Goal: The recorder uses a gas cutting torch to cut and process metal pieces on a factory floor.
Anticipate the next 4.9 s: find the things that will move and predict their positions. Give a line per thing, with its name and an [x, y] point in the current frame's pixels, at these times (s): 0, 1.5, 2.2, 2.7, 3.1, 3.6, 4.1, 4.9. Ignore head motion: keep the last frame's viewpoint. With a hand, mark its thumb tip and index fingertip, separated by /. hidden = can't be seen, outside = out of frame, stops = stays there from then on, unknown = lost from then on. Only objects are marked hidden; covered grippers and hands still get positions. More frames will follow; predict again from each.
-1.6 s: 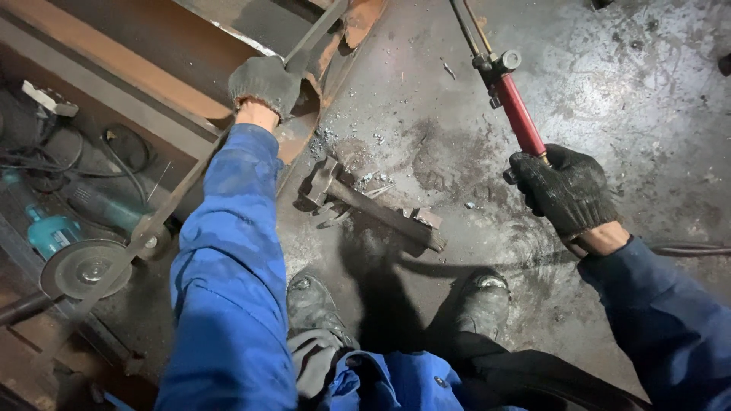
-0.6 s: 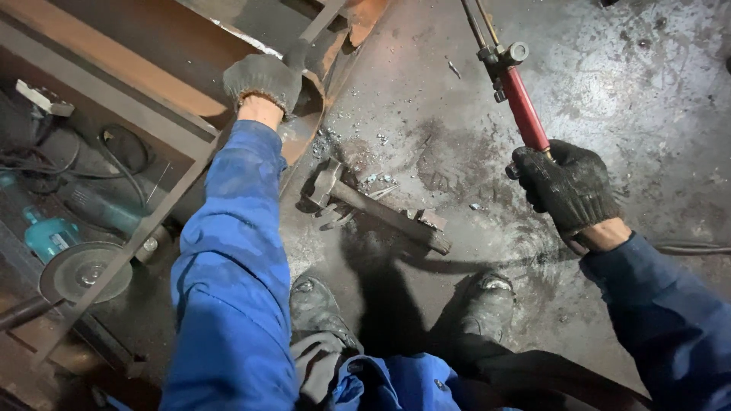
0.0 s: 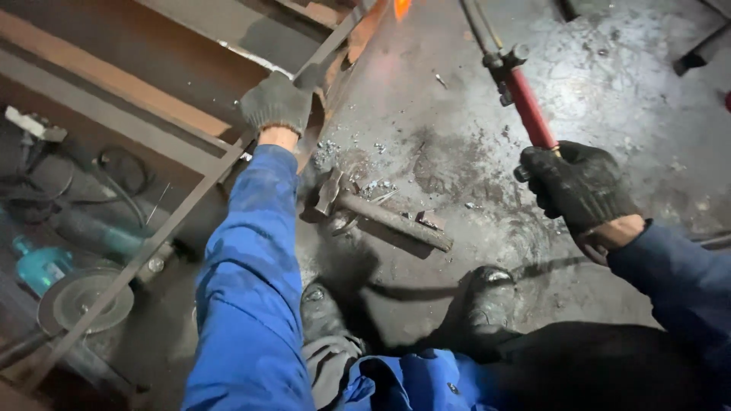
gas cutting torch with red handle: [515, 81] [437, 108] [439, 104] [437, 106] [441, 109] [436, 111] [436, 103] [433, 110]
right hand: [529, 152]/[527, 167] [428, 179]/[426, 192] [432, 172]/[429, 187] [431, 174]/[427, 187] [432, 177]/[431, 189] [428, 180]/[427, 195] [426, 171]/[425, 184] [429, 175]/[428, 192]

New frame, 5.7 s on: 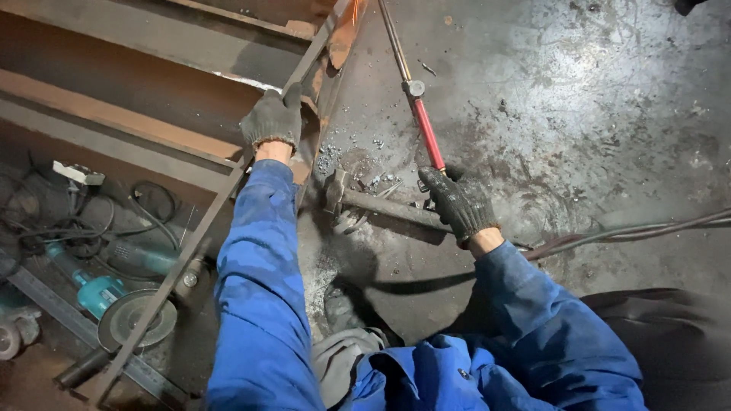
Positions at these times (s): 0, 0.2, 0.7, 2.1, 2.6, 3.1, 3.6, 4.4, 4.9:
gas cutting torch with red handle: [418, 106] [422, 101] [425, 96] [421, 100] [427, 94] [427, 95] [428, 95] [421, 105] [417, 112]

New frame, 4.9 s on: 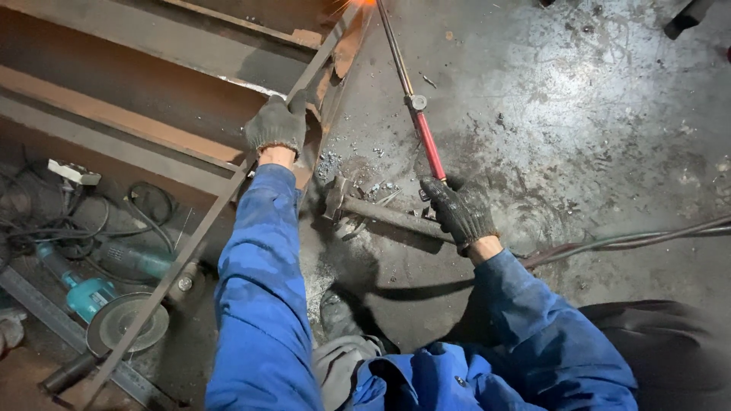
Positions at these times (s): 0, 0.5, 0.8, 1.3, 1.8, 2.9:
gas cutting torch with red handle: [420, 119] [419, 120] [423, 118] [429, 105] [432, 100] [425, 115]
right hand: [425, 181]/[427, 194] [423, 182]/[426, 196] [425, 182]/[428, 197] [429, 171]/[431, 185] [431, 166]/[435, 180] [429, 179]/[431, 194]

